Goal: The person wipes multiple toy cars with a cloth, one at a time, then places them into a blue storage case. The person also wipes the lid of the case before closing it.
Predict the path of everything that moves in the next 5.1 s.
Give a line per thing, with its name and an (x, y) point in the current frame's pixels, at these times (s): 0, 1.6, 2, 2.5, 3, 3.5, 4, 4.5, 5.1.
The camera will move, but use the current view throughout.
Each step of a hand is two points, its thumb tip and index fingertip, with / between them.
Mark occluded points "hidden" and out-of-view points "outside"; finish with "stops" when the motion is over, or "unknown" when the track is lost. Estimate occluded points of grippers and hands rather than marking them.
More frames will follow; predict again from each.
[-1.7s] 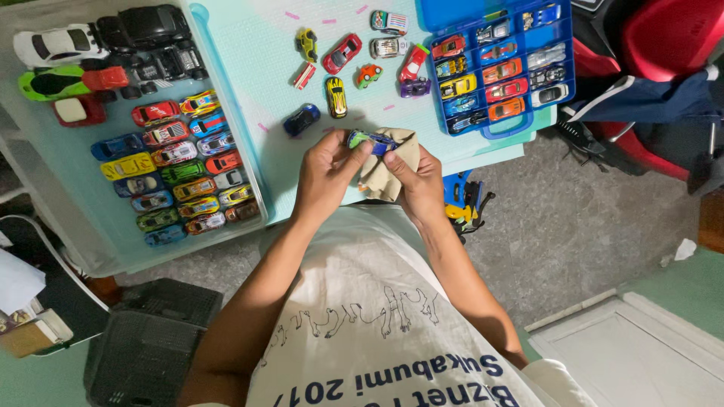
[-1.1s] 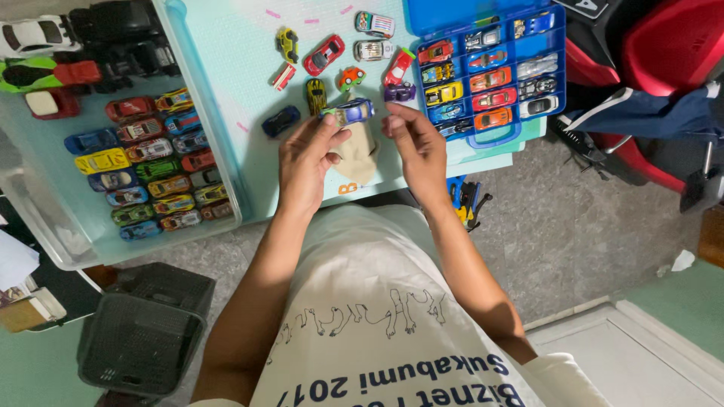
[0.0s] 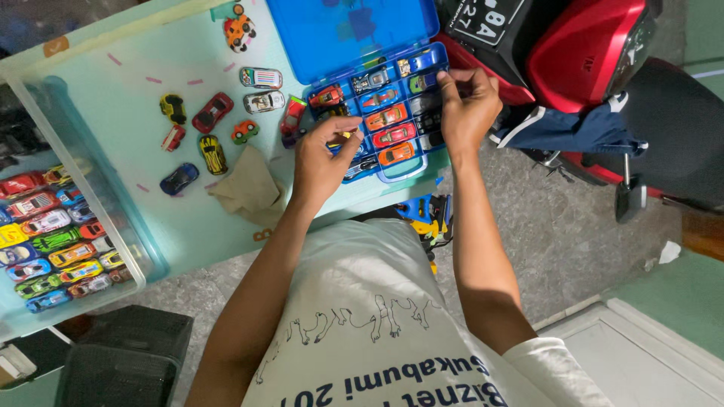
beige cloth: (246, 185) (246, 185) (246, 185) (246, 185) (246, 185) (246, 185) (248, 196) (403, 117) (359, 163)
blue storage case: (373, 96) (396, 104) (379, 119) (392, 122) (394, 119) (382, 114) (372, 121) stops
left hand: (359, 133)/(357, 120) (314, 107)/(320, 78) (336, 192)/(341, 167) (362, 156)/(348, 94) (364, 154)/(347, 74) (347, 173)/(314, 147) (218, 206)/(218, 195) (311, 196)/(295, 166) (315, 176)/(318, 148)
right hand: (443, 75)/(453, 78) (483, 16)/(474, 10) (483, 123)/(477, 117) (433, 153)/(425, 159) (437, 136)/(428, 145) (429, 144)/(433, 148) (255, 236)/(243, 194) (400, 141)/(394, 107) (368, 160)/(347, 140)

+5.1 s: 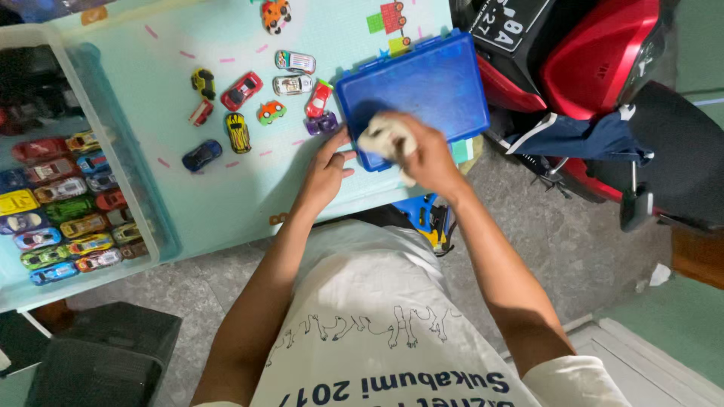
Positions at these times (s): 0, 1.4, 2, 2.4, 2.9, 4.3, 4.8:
beige cloth: (388, 141) (372, 133) (357, 125) (283, 156) (272, 190) (292, 171) (256, 183)
white toy car with dark markings: (292, 85) (292, 85) (317, 88) (289, 158) (279, 173) (288, 178) (275, 179)
left hand: (340, 154)/(345, 128) (324, 99)/(315, 88) (305, 103)/(295, 82) (284, 173)/(277, 147) (266, 191)/(255, 159) (260, 205)/(246, 178) (242, 199)/(223, 168)
right hand: (400, 135)/(384, 112) (395, 112)/(391, 108) (401, 112)/(390, 90) (310, 131)/(302, 120) (298, 163)/(288, 154) (345, 151)/(309, 138) (291, 197)/(289, 179)

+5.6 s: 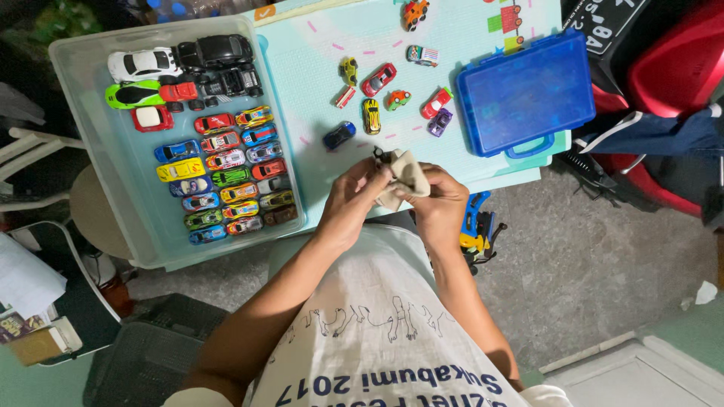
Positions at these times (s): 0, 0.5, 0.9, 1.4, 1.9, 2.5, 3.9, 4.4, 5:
beige cloth: (403, 179) (428, 139) (407, 178) (364, 176) (314, 205) (187, 240) (339, 164) (409, 162) (372, 144)
white toy car with dark markings: (385, 158) (399, 160) (397, 174) (331, 198) (234, 218) (161, 251) hidden (183, 217) (182, 234)
small red and white toy truck: (344, 96) (344, 96) (344, 96) (344, 96) (344, 96) (344, 96) (344, 96) (344, 96) (357, 115)
left hand: (382, 170)/(392, 167) (399, 179)/(392, 140) (392, 190)/(393, 166) (349, 205)/(326, 176) (254, 222)/(235, 212) (129, 277)/(130, 268) (174, 220)/(175, 224) (191, 223)/(172, 225) (226, 203)/(213, 188)
right hand: (396, 188)/(407, 180) (433, 161)/(420, 147) (428, 149)/(405, 147) (355, 174)/(360, 167) (324, 194)/(305, 197) (192, 253)/(168, 237) (319, 138)/(318, 129) (400, 137)/(400, 122) (360, 129)/(348, 111)

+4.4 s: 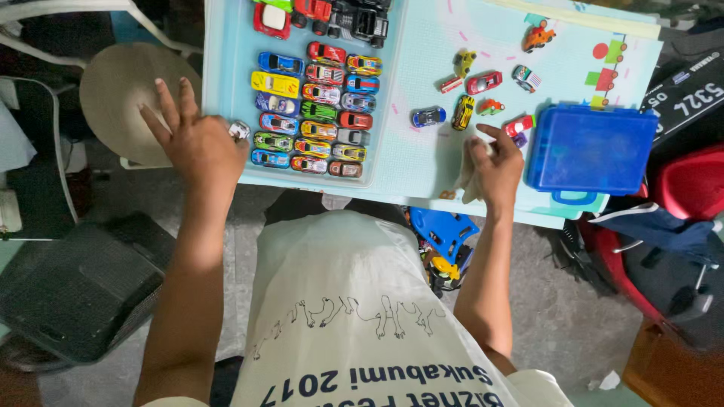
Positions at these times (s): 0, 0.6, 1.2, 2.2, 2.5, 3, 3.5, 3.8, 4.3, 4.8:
beige cloth: (474, 167) (458, 136) (453, 173) (399, 189) (402, 191) (393, 187) (409, 186) (361, 179) (365, 171) (376, 58)
white toy car with dark markings: (238, 131) (244, 145) stops
small red and white toy truck: (450, 84) (449, 106) (396, 154) hidden hidden (388, 157) (368, 158) (333, 170) (333, 156) hidden
left hand: (243, 141)/(223, 135) (322, 133)/(317, 112) (393, 156)/(396, 143) (394, 174)/(393, 164) (400, 172)/(400, 160) (388, 166)/(386, 149) (374, 170)/(367, 140) (337, 174)/(331, 121) (331, 163)/(324, 125) (328, 97)/(317, 50)
right hand: (478, 141)/(481, 129) (454, 119)/(451, 97) (478, 153)/(468, 139) (409, 180)/(411, 153) (414, 176)/(417, 156) (398, 178)/(408, 158) (411, 171)/(415, 153) (344, 185)/(341, 156) (346, 159)/(348, 148) (374, 64)/(377, 52)

